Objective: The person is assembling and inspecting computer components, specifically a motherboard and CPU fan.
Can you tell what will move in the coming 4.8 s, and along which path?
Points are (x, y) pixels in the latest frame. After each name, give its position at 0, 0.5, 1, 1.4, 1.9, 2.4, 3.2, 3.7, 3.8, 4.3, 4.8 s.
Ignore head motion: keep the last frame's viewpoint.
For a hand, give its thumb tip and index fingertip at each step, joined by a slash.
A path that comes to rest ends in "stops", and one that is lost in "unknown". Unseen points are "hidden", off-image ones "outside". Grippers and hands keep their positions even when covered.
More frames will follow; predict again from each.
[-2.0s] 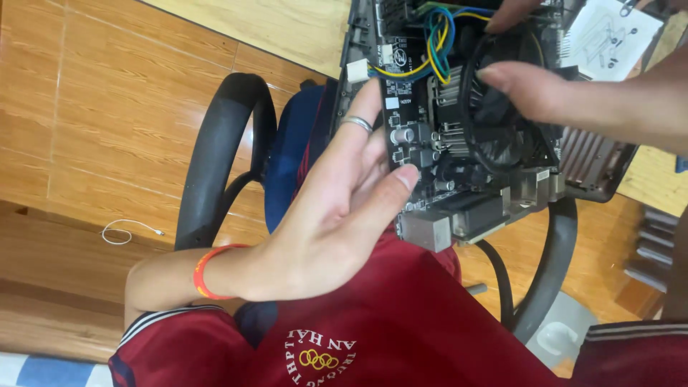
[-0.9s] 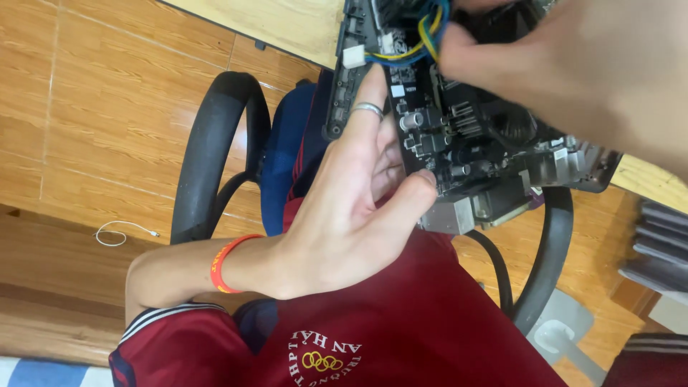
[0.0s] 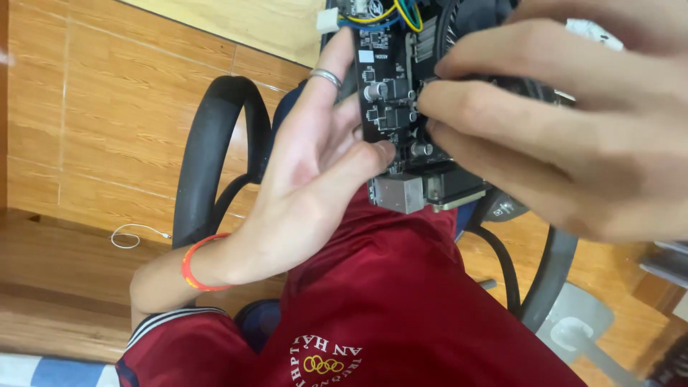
black Gigabyte motherboard: (457, 75) (458, 79) (453, 74) (457, 68) (440, 75) (462, 71) (468, 70) (475, 71) (456, 67) (476, 61) (479, 59)
black CPU cooler fan: (500, 54) (494, 58) (488, 64) (473, 63) (479, 53) (492, 51) (493, 45) (459, 49) (451, 48) stops
left hand: (380, 155)/(351, 38) (387, 162)/(362, 25) (383, 152)/(359, 19) (353, 133)/(351, 30) (339, 160)/(374, 18) (315, 161)/(383, 30) (355, 155)/(353, 10) (386, 122)/(346, 4) (386, 118)/(343, 1) (379, 102)/(355, 13) (383, 97)/(360, 11)
right hand: (481, 149)/(443, 95) (477, 146)/(434, 122) (456, 155)/(413, 115) (444, 147)/(416, 127) (467, 138)/(424, 111) (479, 141)/(439, 106) (450, 132)/(424, 102) (552, 111)/(535, 69) (558, 103)/(543, 71) (497, 122)/(517, 73) (507, 115)/(525, 70)

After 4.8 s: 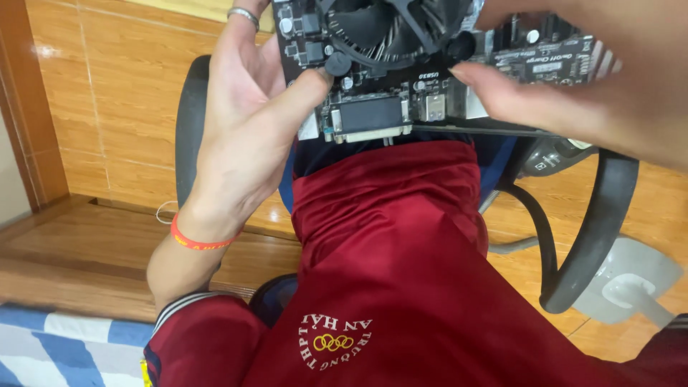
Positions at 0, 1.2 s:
black Gigabyte motherboard: (430, 22) (404, 30)
right hand: (472, 82)/(490, 26) (406, 62)/(351, 35)

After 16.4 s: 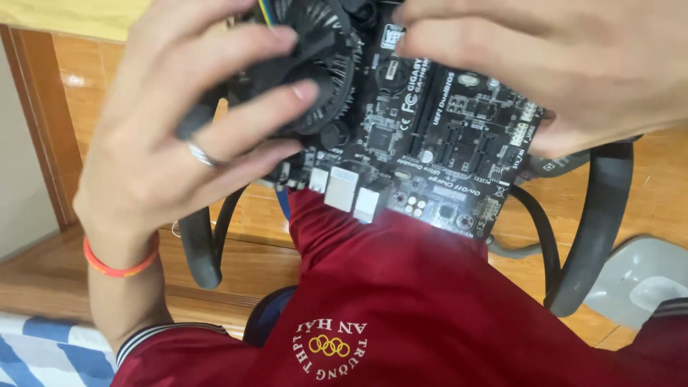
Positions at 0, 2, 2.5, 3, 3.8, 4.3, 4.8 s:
black Gigabyte motherboard: (382, 91) (382, 97) (380, 99) (377, 98) (339, 83) (349, 72) (341, 64)
black CPU cooler fan: (290, 59) (287, 44) (289, 44) (263, 36) (278, 43) (279, 33) (283, 29)
left hand: (295, 150)/(304, 83) (284, 128)/(297, 106) (296, 133)/(302, 105) (265, 116)/(277, 86) (287, 129)/(309, 98) (289, 121)/(310, 96) (283, 104)/(307, 79)

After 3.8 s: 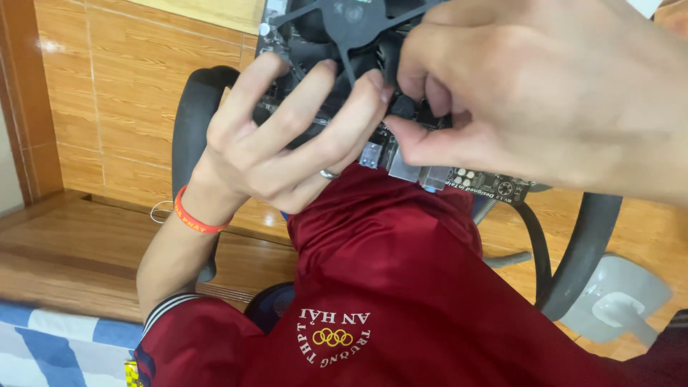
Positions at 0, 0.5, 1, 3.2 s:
black Gigabyte motherboard: (403, 75) (420, 64) (413, 56) hidden
black CPU cooler fan: (353, 32) (363, 22) (366, 19) hidden
left hand: (346, 113)/(378, 85) (353, 105)/(380, 83) (350, 88)/(382, 66) unknown
right hand: (403, 140)/(439, 102) (444, 100)/(432, 57) (489, 118)/(433, 70) unknown

